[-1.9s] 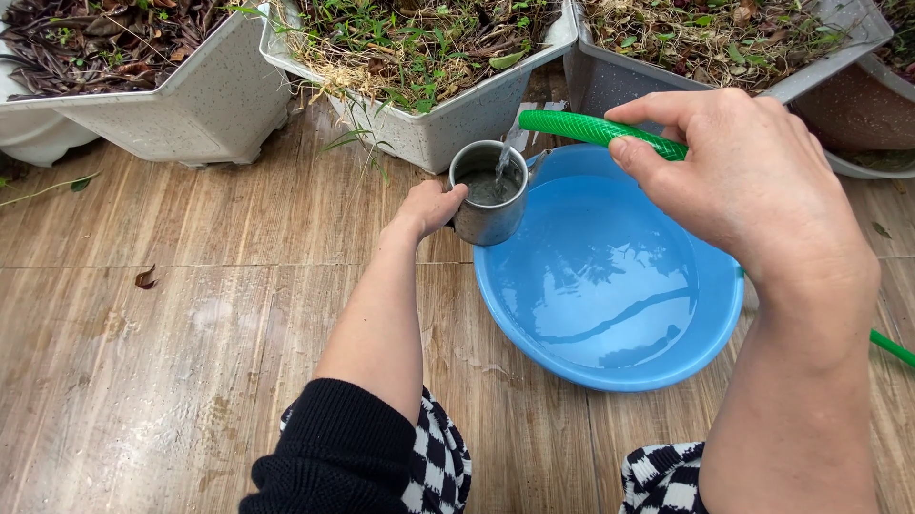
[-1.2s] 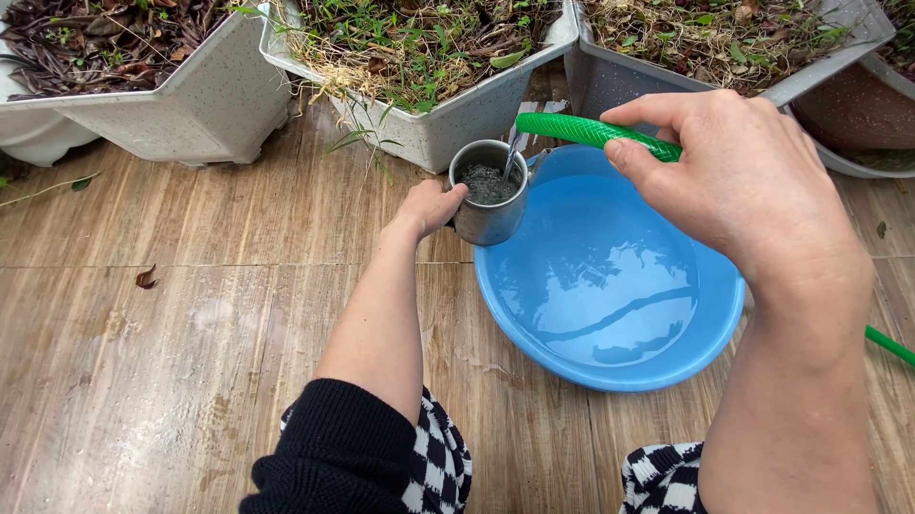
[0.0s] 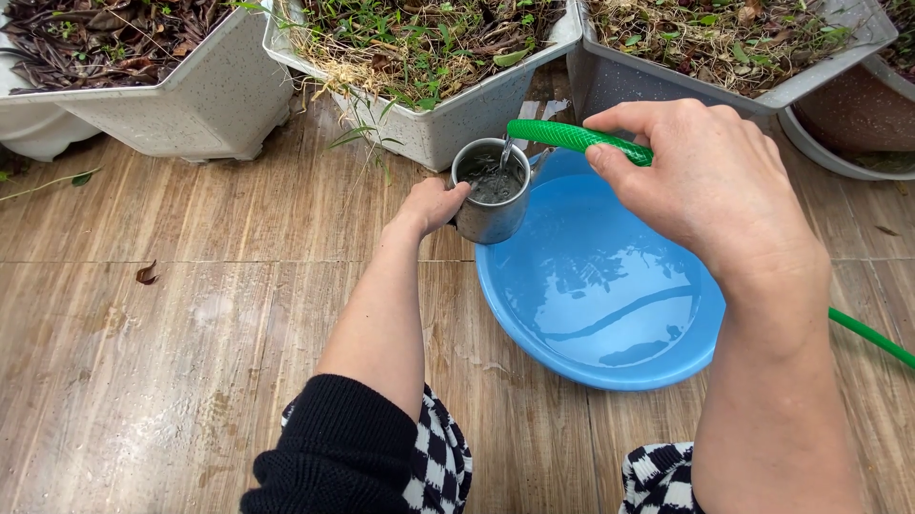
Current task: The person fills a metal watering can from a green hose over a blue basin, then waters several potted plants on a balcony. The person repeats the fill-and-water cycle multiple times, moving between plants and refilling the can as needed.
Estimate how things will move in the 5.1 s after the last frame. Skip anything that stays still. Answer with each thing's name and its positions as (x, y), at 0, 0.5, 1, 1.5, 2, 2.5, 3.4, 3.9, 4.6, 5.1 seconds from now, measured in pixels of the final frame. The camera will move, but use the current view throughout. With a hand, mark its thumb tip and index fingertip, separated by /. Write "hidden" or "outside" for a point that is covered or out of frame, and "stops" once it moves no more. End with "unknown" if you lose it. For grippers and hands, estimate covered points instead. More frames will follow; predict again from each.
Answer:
green garden hose: (608, 144) (607, 139) (590, 149) (721, 244) (727, 288) (709, 277) hidden hidden hidden hidden
right hand: (601, 152)/(589, 130) (598, 149)/(591, 119) (578, 156)/(574, 131) (570, 203)/(567, 175) (607, 275)/(598, 260) (557, 244)/(564, 232) unknown

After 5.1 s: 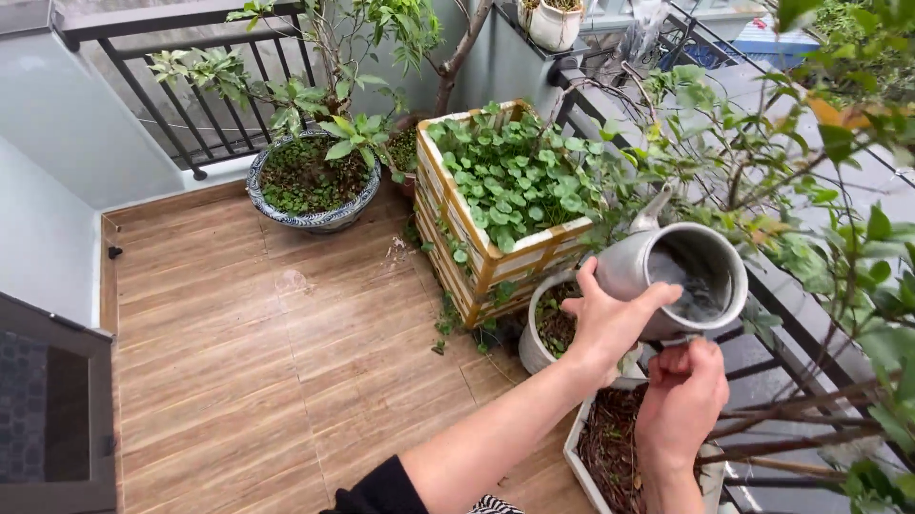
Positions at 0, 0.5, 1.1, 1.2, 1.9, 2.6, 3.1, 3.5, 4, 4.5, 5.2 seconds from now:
metal watering can: (672, 281) (582, 81) (551, 22) (552, 20) (561, 20) (549, 12) (527, 1) outside outside outside (503, 1)
left hand: (677, 290)/(599, 263) (555, 44)/(540, 89) outside/(521, 37) outside/(521, 35) outside/(531, 33) outside/(521, 23) outside/(498, 19) outside/(468, 19) outside/(478, 16) outside/(496, 14) outside/(472, 19)
right hand: (696, 346)/(688, 375) (621, 128)/(614, 145) (588, 63)/(577, 70) (589, 61)/(578, 69) (602, 60)/(590, 69) (592, 51)/(580, 59) (565, 29)/(556, 41) (531, 16)/(527, 25) (545, 15)/(538, 23) (560, 13)/(552, 20) (536, 22)/(529, 29)

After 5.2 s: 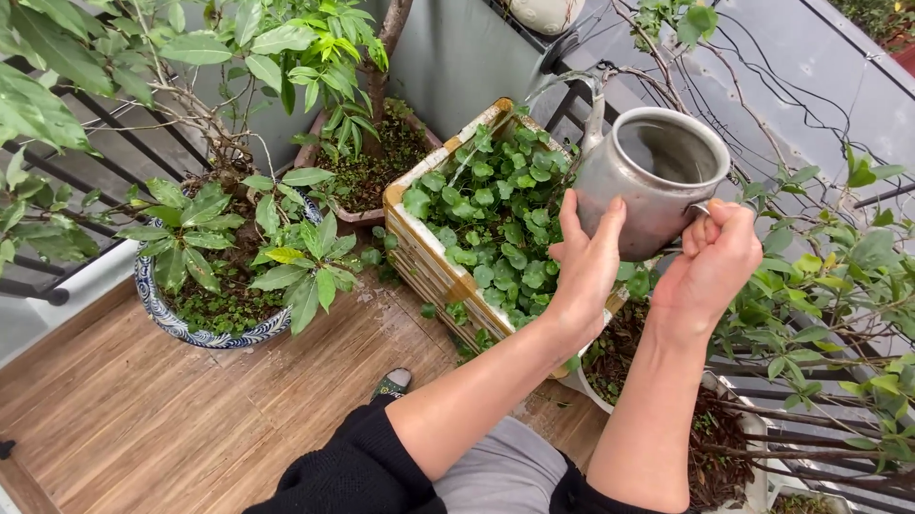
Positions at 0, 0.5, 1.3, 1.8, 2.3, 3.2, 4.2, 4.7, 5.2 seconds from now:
metal watering can: (650, 181) (758, 238) (704, 205) (693, 187) (755, 237) (793, 323) (616, 151) (695, 228) (756, 320)
left hand: (616, 197)/(564, 189) (719, 246)/(663, 229) (669, 216)/(615, 204) (652, 197)/(603, 186) (710, 240)/(661, 225) (748, 306)/(703, 285) (563, 147)/(542, 151) (639, 211)/(615, 209) (702, 291)/(671, 282)
right hand: (716, 210)/(720, 243) (832, 282)/(827, 326) (778, 236)/(774, 275) (763, 214)/(760, 254) (825, 283)/(817, 321) (862, 383)/(845, 417) (684, 187)/(675, 227) (762, 282)/(746, 324) (822, 390)/(800, 425)

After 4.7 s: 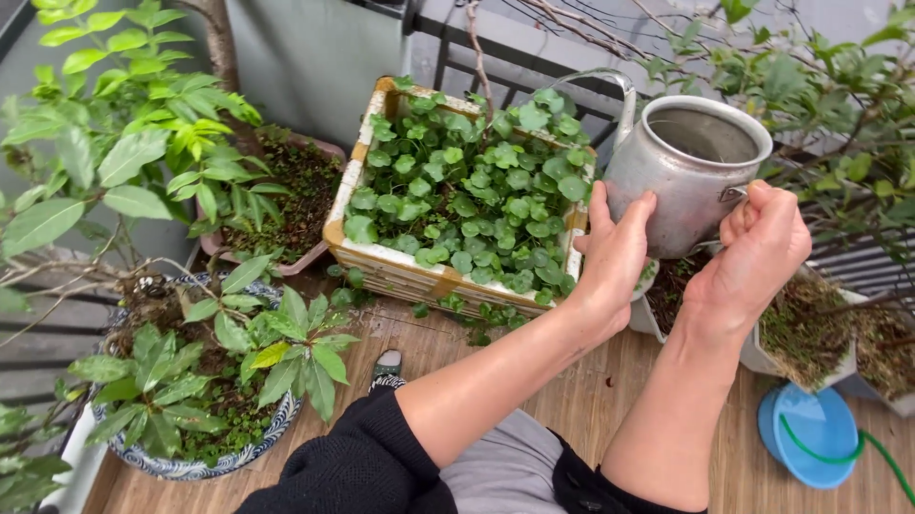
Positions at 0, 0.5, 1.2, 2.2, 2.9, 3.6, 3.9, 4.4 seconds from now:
metal watering can: (685, 173) (765, 225) (663, 177) (566, 166) (729, 235) (717, 231) (648, 200) (533, 199)
left hand: (644, 194)/(595, 180) (725, 234)/(670, 219) (625, 205)/(576, 193) (531, 207)/(491, 193) (691, 253)/(639, 235) (677, 251)/(627, 233) (610, 232)/(567, 214) (491, 218)/(487, 225)
right hand: (759, 192)/(765, 237) (839, 256)/(838, 296) (737, 194)/(742, 236) (637, 167)/(654, 211) (799, 260)/(803, 298) (786, 255)/(796, 297) (719, 213)/(735, 256) (588, 195)/(601, 231)

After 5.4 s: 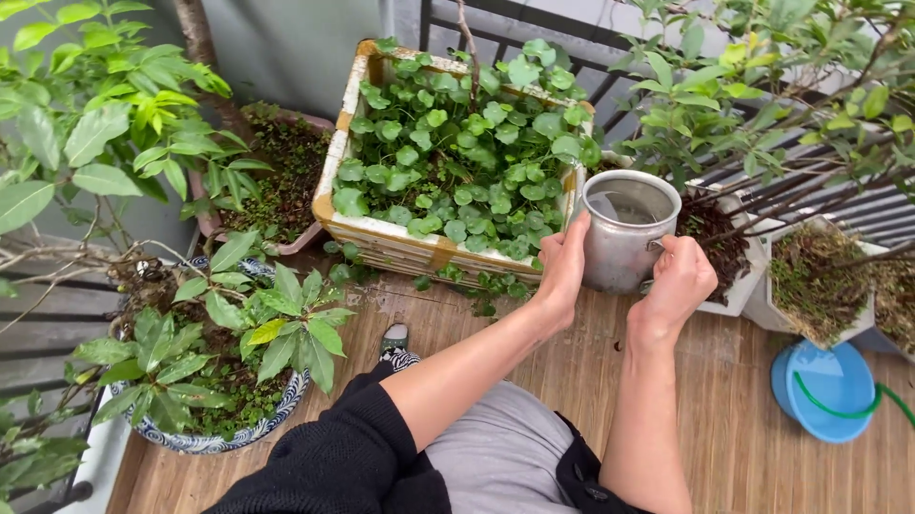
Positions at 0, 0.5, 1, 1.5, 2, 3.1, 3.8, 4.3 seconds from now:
metal watering can: (625, 230) (599, 235) (492, 218) (477, 232) (534, 254) (647, 340) (654, 342) (612, 312)
left hand: (589, 213)/(571, 237) (602, 214)/(549, 244) (483, 201)/(452, 239) (458, 225)/(447, 261) (518, 239)/(493, 274) (645, 328)/(600, 352) (649, 319)/(608, 351) (602, 299)/(572, 329)
right hand: (668, 242)/(673, 272) (639, 248)/(640, 271) (528, 218)/(541, 243) (506, 223)/(524, 245) (566, 250)/(581, 275) (690, 349)/(695, 375) (695, 344)/(702, 370) (650, 312)/(659, 336)

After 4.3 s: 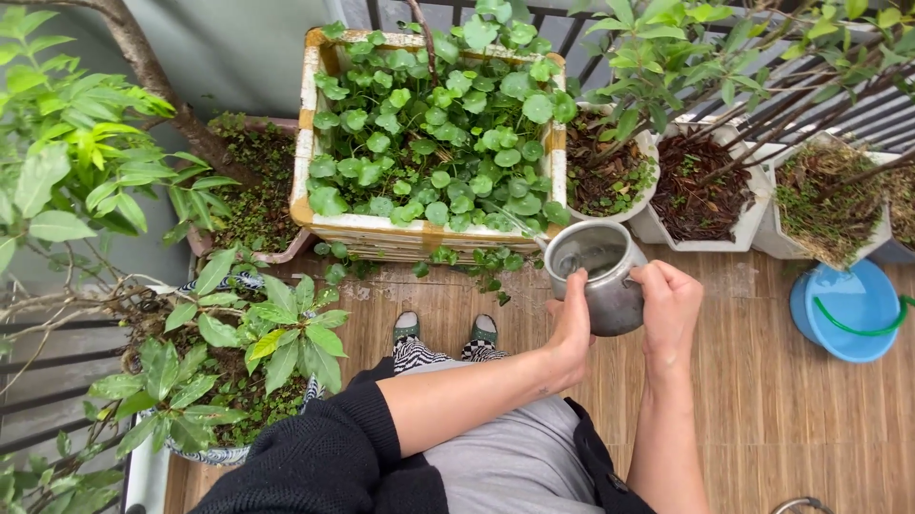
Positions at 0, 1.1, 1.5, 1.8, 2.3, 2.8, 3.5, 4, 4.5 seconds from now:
metal watering can: (598, 276) (445, 130) (432, 91) (400, 67) (522, 50) (592, 49) (448, 17) (570, 25) (616, 36)
left hand: (585, 265)/(564, 297) (378, 96)/(406, 122) (373, 64)/(395, 99) (346, 41)/(365, 85) (472, 6)/(473, 62) (549, 30)/(568, 58) (415, 3)/(413, 60) (534, 15)/(524, 53) (586, 26)/(596, 54)
right hand: (635, 270)/(646, 294) (484, 109)/(490, 140) (470, 64)/(473, 97) (436, 39)/(440, 72) (568, 18)/(566, 53) (648, 5)/(658, 53) outside/(487, 11) outside/(642, 25) outside/(691, 34)

